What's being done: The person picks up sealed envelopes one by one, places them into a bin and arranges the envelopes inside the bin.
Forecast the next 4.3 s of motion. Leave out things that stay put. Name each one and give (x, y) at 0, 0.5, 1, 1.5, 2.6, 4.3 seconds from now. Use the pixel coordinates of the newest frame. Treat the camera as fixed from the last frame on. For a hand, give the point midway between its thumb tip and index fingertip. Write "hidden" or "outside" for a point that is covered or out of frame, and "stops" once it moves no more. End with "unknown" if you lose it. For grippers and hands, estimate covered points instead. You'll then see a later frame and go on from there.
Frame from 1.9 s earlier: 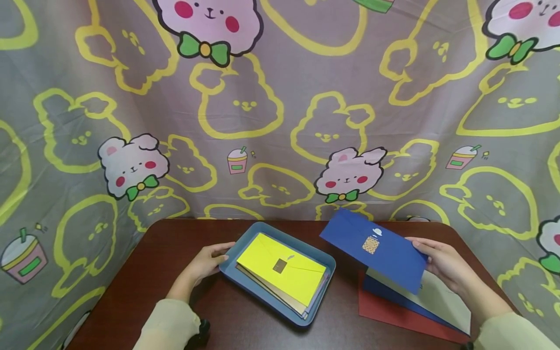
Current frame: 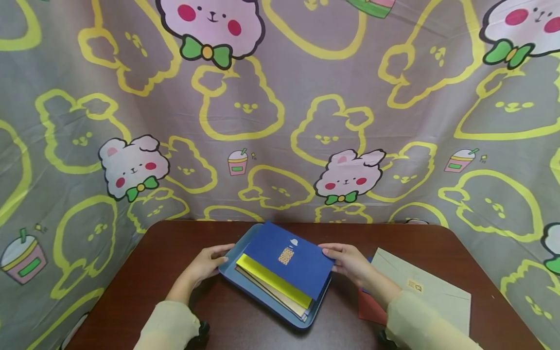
blue envelope with patterned stamp: (288, 260) (285, 265) (284, 269) stops
right hand: (321, 249) (314, 254) (314, 259) (320, 255) (343, 262) (435, 278)

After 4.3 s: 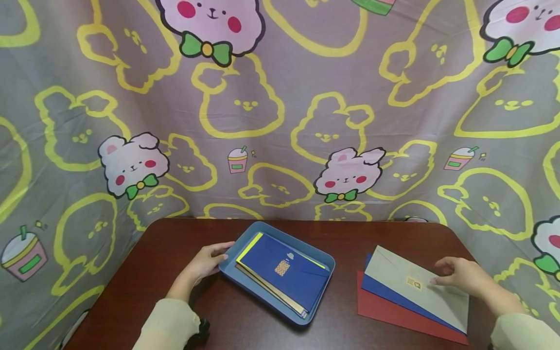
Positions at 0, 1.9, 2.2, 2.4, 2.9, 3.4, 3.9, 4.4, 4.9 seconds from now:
beige envelope: (417, 286) hidden (409, 268) (406, 265) (397, 256) (375, 246) (345, 247) (323, 252) (301, 258)

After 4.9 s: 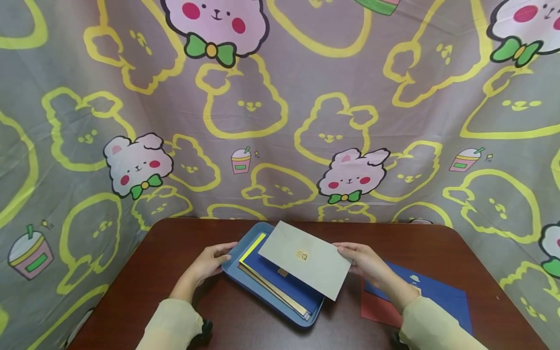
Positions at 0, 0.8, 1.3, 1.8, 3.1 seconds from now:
beige envelope: (304, 259) (285, 264) (285, 267) (284, 272) (284, 272)
right hand: (334, 248) (313, 251) (318, 250) (323, 246) (384, 243)

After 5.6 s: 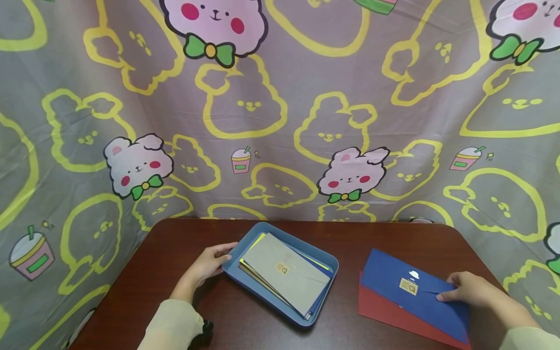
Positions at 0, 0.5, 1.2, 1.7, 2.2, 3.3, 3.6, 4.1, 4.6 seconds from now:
blue envelope with gold stamp: hidden (403, 279) (398, 270) (383, 249) (363, 245) (311, 254) (299, 258) (290, 261) (288, 264)

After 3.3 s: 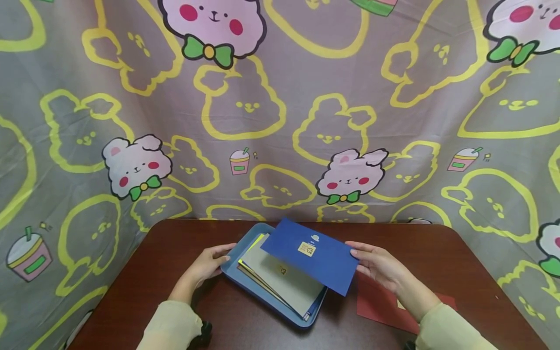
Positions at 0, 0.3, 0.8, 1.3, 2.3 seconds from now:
blue envelope with gold stamp: (310, 255) (298, 259) (289, 262) (286, 265) (286, 270)
right hand: (346, 247) (335, 250) (322, 252) (321, 259) (333, 250)

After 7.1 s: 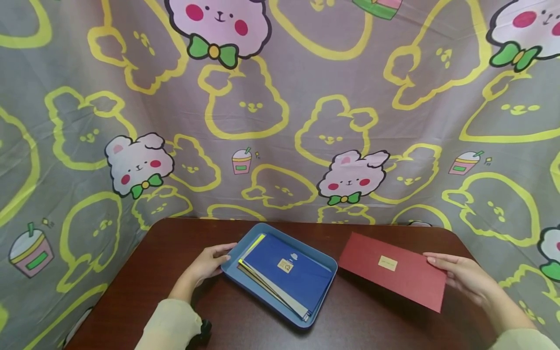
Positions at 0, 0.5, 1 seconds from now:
red envelope: (393, 269) (386, 255) (364, 242)
right hand: (427, 260) (422, 247) (400, 237)

